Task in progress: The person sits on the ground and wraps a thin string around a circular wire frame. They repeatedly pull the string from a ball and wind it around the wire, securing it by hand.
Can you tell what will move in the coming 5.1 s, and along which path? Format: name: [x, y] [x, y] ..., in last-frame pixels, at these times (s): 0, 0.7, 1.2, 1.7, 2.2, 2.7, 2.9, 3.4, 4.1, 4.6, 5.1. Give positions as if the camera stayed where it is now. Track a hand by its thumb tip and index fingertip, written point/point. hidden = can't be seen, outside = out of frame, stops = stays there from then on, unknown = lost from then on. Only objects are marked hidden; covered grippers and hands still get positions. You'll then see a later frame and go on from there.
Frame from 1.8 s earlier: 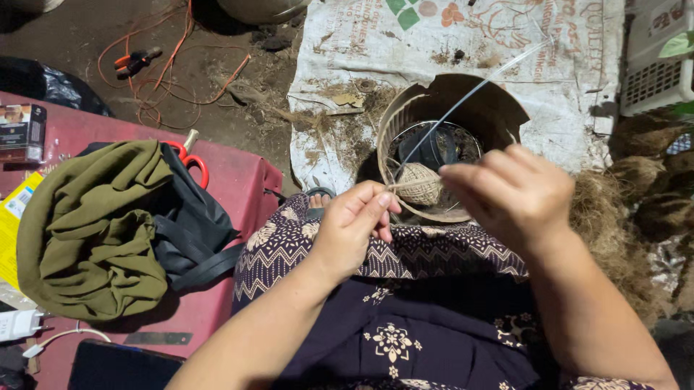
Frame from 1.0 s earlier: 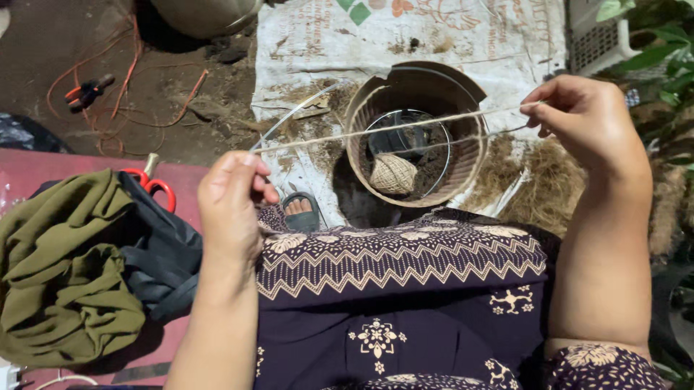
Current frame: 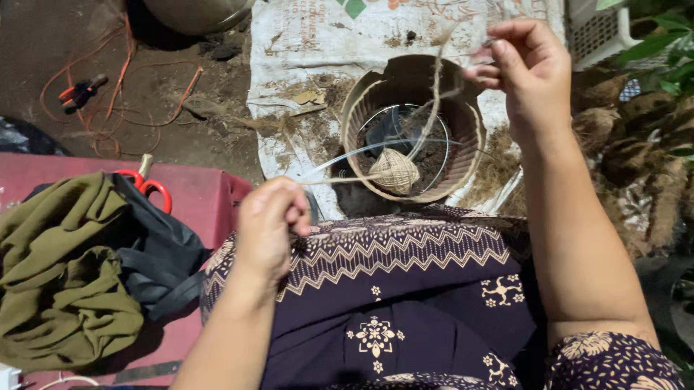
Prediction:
thin metal wire: [385, 143] [487, 139] [504, 145] [486, 116] [493, 149] [477, 143] [482, 127] [447, 111] [452, 132] [458, 142] [390, 178]
strand of jute twine: [434, 103] [365, 178] [368, 173] [366, 169] [362, 173] [361, 176] [365, 179] [366, 183] [369, 186] [366, 178] [366, 174]
left hand: [293, 189]/[300, 204] [354, 193]/[364, 212] [366, 197]/[371, 218] [359, 193]/[366, 215] [369, 196]/[378, 221] [370, 198]/[381, 222] [375, 198]/[381, 217] [364, 196]/[369, 206] [366, 204]/[361, 214] [369, 204]/[363, 197] [356, 192]/[363, 203]
right hand: [499, 44]/[496, 36] [371, 184]/[369, 174] [379, 173]/[381, 157] [390, 189]/[373, 148] [387, 192]/[372, 186] [382, 191]/[367, 185] [381, 191]/[370, 186] [382, 194]/[374, 188] [374, 188]/[383, 180] [371, 192]/[377, 185] [383, 165]/[379, 157]

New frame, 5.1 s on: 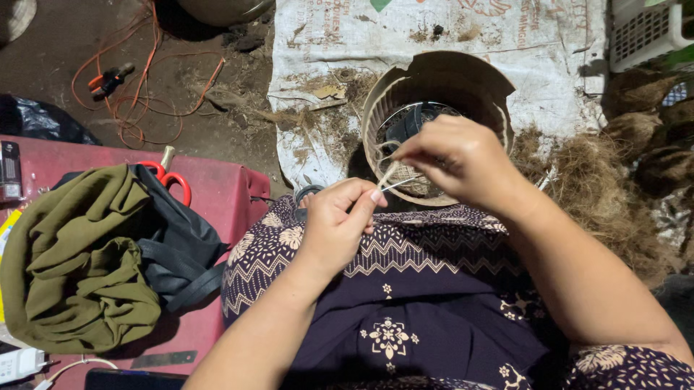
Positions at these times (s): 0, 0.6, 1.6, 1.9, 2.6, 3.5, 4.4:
thin metal wire: [412, 179] [412, 120] [362, 118] [417, 133] [481, 110] [448, 124] [462, 113]
strand of jute twine: [388, 173] [406, 134] [412, 129] [449, 145] [364, 166] [391, 164] [390, 163]
left hand: [376, 192]/[383, 203] [312, 174]/[325, 184] [263, 175]/[276, 183] [320, 183]/[332, 192] [350, 178]/[364, 191] [374, 190]/[383, 199] [373, 188]/[380, 196]
right hand: [405, 165]/[402, 157] [493, 118]/[488, 108] [553, 92]/[547, 96] [501, 86]/[506, 49] [382, 186]/[383, 149] [389, 184]/[387, 186] [388, 188]/[389, 181]

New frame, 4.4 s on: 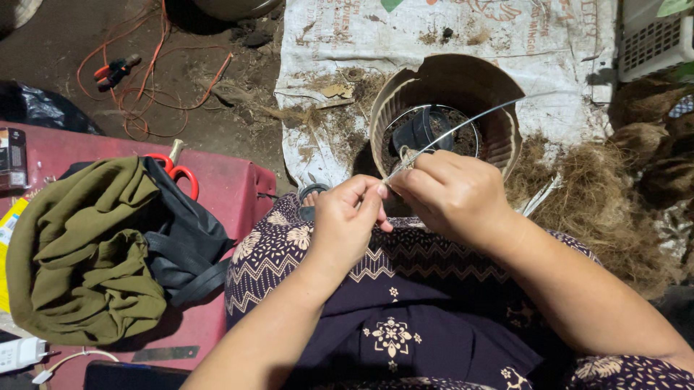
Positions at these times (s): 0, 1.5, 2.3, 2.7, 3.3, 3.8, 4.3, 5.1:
thin metal wire: [477, 117] [432, 183] [397, 99] [395, 72] [427, 128] [391, 166] [479, 113] [475, 95]
strand of jute twine: [401, 165] [401, 168] [403, 135] [393, 134] [457, 162] [434, 142] [365, 154] [391, 177]
left hand: [382, 189]/[389, 198] [396, 197]/[392, 193] [288, 160]/[298, 165] [260, 155]/[269, 160] [326, 168]/[337, 176] [349, 180]/[356, 190] [352, 168]/[360, 178] [376, 178]/[387, 192]
right hand: [400, 190]/[402, 183] [405, 191]/[405, 187] [494, 126]/[495, 127] [529, 122]/[533, 124] [518, 63]/[517, 60] [528, 97]/[544, 57] [394, 186]/[390, 131] [399, 185]/[399, 177]

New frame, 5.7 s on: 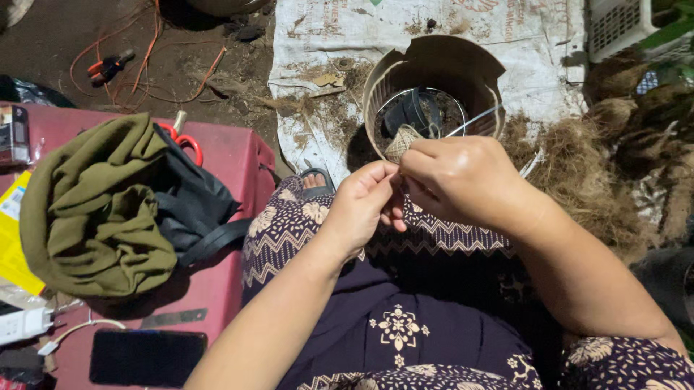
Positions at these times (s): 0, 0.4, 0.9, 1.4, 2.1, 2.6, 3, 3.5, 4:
thin metal wire: [466, 124] [448, 177] [379, 251] [335, 220] [343, 228] [349, 227] [385, 210] [407, 178] [391, 153]
strand of jute twine: [401, 168] [408, 192] [374, 249] [331, 221] [340, 228] [346, 227] [369, 207] [409, 179] [388, 190]
left hand: [395, 175]/[409, 182] [382, 218]/[392, 228] [366, 252]/[370, 265] [318, 217]/[329, 228] [333, 229]/[340, 240] [341, 229]/[344, 237] [324, 222]/[330, 233] [293, 212]/[302, 222] [263, 205]/[274, 211]
right hand: [413, 181]/[421, 173] [392, 237]/[397, 234] [383, 248]/[384, 240] [346, 214]/[348, 218] [348, 223]/[346, 223] [349, 220]/[346, 222] [422, 201]/[412, 195] [526, 176]/[522, 169] [515, 184]/[515, 179]

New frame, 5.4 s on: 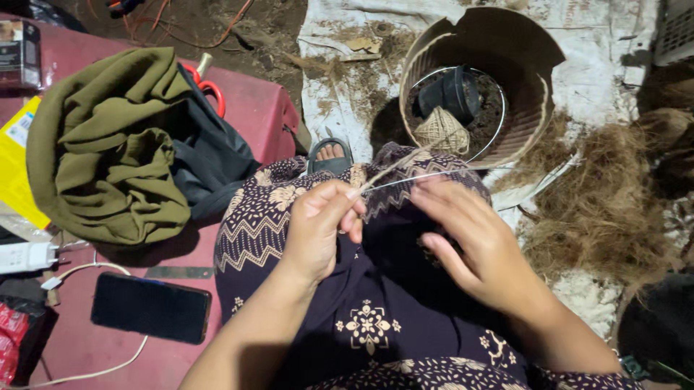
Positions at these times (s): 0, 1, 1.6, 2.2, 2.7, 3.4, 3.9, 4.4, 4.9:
thin metal wire: [423, 177] [437, 102] [447, 110] [448, 126] [451, 102] [454, 99] stops
strand of jute twine: [396, 166] [380, 196] stops
left hand: [351, 192]/[358, 205] [371, 207]/[383, 213] [372, 202]/[376, 198] [367, 198]/[375, 195] [373, 199]/[379, 195] [381, 200]/[384, 199] [370, 206]/[369, 194] [367, 201]/[368, 198] [369, 200]/[369, 194]
right hand: [429, 238]/[422, 200] [392, 203]/[390, 199] [395, 206]/[394, 201] [392, 200]/[393, 191] [392, 190]/[389, 180] [390, 199]/[392, 189] [404, 183]/[409, 178] [402, 187]/[408, 184] [400, 189]/[404, 185]

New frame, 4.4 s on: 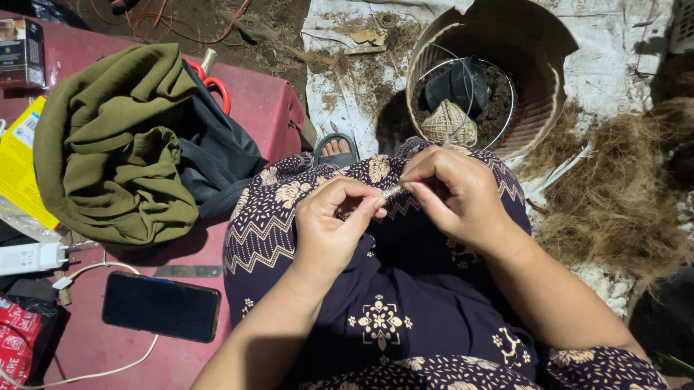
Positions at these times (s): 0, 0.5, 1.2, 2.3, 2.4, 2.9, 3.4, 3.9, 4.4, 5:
thin metal wire: [471, 92] [469, 92] [465, 93] [455, 94] [456, 95] [455, 96] [464, 96] [461, 97] [447, 98] [447, 99]
strand of jute twine: [390, 192] [390, 191] [389, 196] [391, 197] [392, 198] [392, 205] [390, 206] [389, 199] [390, 199] [377, 207]
left hand: [375, 198]/[376, 195] [377, 197]/[378, 191] [381, 204]/[377, 196] [377, 208]/[377, 201] [376, 209]/[378, 202] [379, 213]/[375, 209] [381, 212]/[380, 209] [375, 202]/[372, 201] [385, 216]/[385, 193] [394, 211]/[387, 206]
right hand: [411, 184]/[417, 180] [409, 186]/[413, 181] [417, 190]/[401, 179] [415, 193]/[409, 183] [412, 192]/[410, 184] [408, 200]/[409, 195] [403, 201]/[404, 196] [405, 197]/[411, 194] [407, 198]/[410, 193] [399, 208]/[405, 200]

